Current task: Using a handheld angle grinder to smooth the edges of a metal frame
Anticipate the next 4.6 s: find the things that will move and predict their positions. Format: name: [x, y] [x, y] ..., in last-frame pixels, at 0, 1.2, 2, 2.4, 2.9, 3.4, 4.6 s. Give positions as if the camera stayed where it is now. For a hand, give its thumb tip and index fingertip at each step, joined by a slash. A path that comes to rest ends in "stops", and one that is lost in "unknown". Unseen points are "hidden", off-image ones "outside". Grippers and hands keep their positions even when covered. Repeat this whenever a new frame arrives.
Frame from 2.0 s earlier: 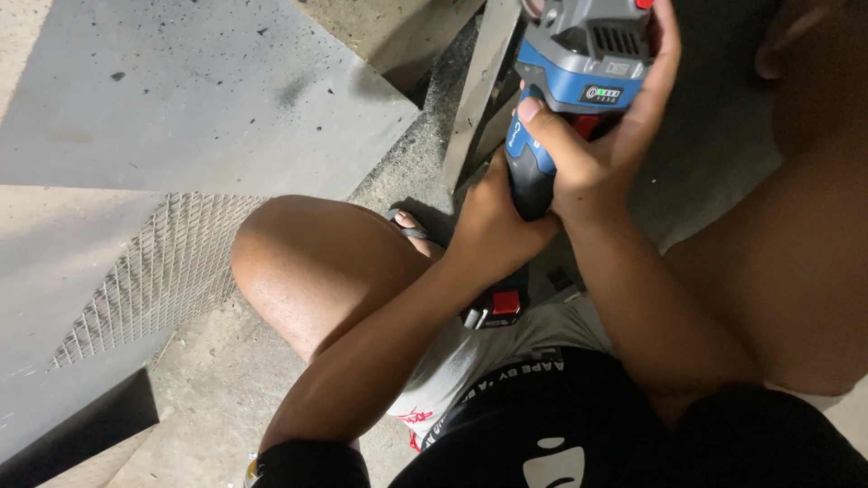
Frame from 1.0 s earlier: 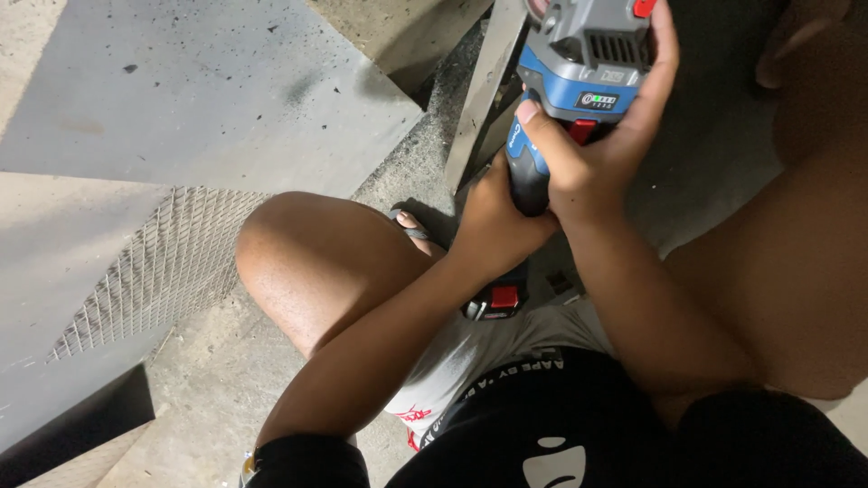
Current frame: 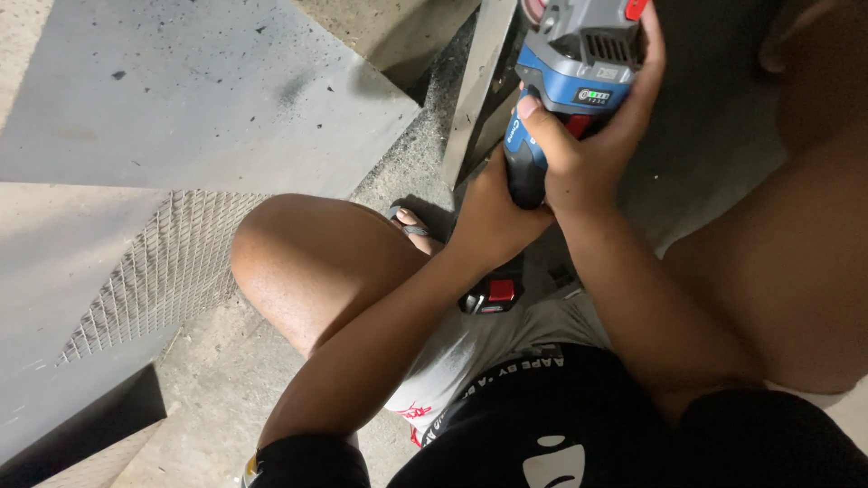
blue and gray cordless angle grinder: [559, 106] [553, 107] [545, 112] [552, 106] [553, 104] [547, 110] [536, 117]
left hand: [553, 210]/[521, 145] [551, 205]/[521, 145] [547, 209]/[519, 155] [551, 212]/[519, 147] [547, 213]/[515, 144] [542, 217]/[513, 149] [534, 217]/[510, 147]
right hand: [534, 107]/[642, 13] [525, 109]/[637, 17] [522, 118]/[624, 12] [526, 111]/[635, 15] [528, 112]/[634, 12] [526, 122]/[625, 2] [508, 128]/[617, 8]

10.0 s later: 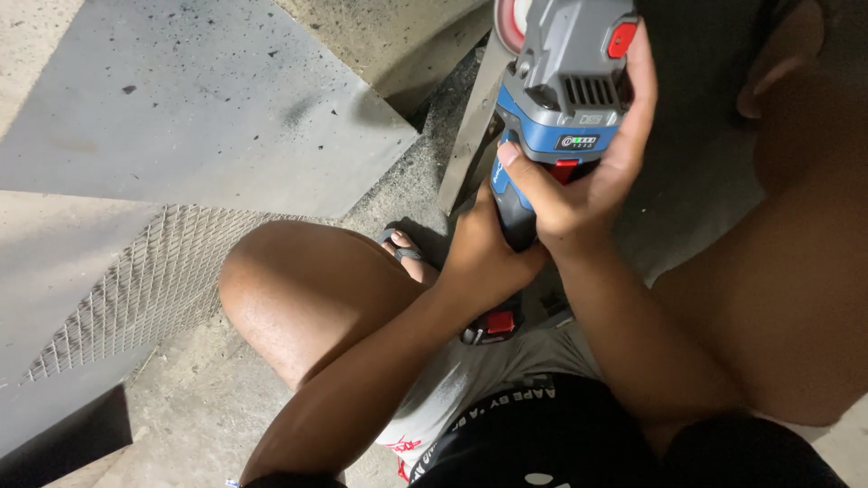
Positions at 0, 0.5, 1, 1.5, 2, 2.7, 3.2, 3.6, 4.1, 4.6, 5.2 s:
right hand: [510, 153]/[633, 33] [517, 151]/[635, 38] [520, 154]/[638, 42] [512, 147]/[634, 39] [513, 150]/[635, 39] [507, 160]/[624, 52] [516, 149]/[626, 54] [505, 158]/[623, 57] [497, 154]/[625, 50] [509, 154]/[634, 47] [514, 147]/[631, 46]

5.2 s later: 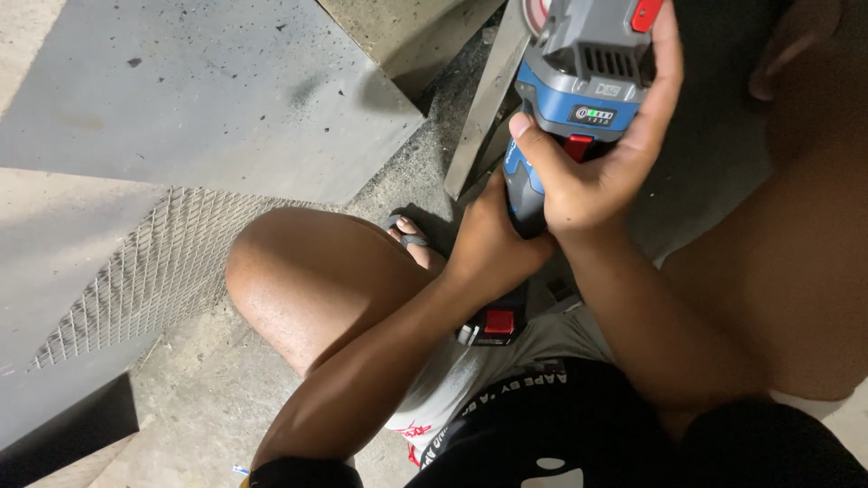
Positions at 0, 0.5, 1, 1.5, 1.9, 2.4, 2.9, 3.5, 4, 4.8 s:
blue and gray cordless angle grinder: [559, 126] [559, 131] [557, 130] [572, 121] [564, 121] [566, 113] [568, 112] [576, 111] [573, 110] [582, 115]
right hand: [527, 128]/[657, 15] [525, 136]/[660, 17] [524, 134]/[660, 16] [541, 121]/[676, 20] [534, 125]/[666, 12] [534, 120]/[672, 9] [535, 118]/[671, 17] [549, 116]/[669, 19] [542, 116]/[673, 15] [554, 115]/[698, 25]

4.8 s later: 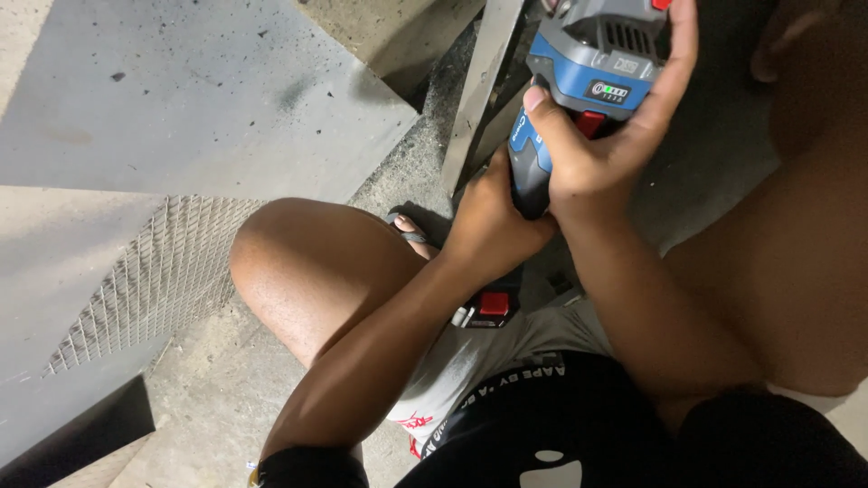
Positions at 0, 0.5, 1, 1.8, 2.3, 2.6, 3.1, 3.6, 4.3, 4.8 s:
left hand: [551, 224]/[523, 163] [548, 217]/[519, 165] [550, 214]/[522, 160] [554, 216]/[517, 150] [550, 215]/[516, 155] [563, 219]/[525, 149] [557, 211]/[522, 155] [553, 210]/[523, 145] [551, 207]/[511, 131] [553, 208]/[508, 128]
right hand: [541, 102]/[679, 3] [530, 98]/outside [531, 101]/outside [535, 104]/outside [526, 104]/outside [645, 94]/[597, 41] [643, 70]/[597, 45] [619, 67]/[599, 37] [618, 68]/[586, 38] [615, 73]/[584, 37]

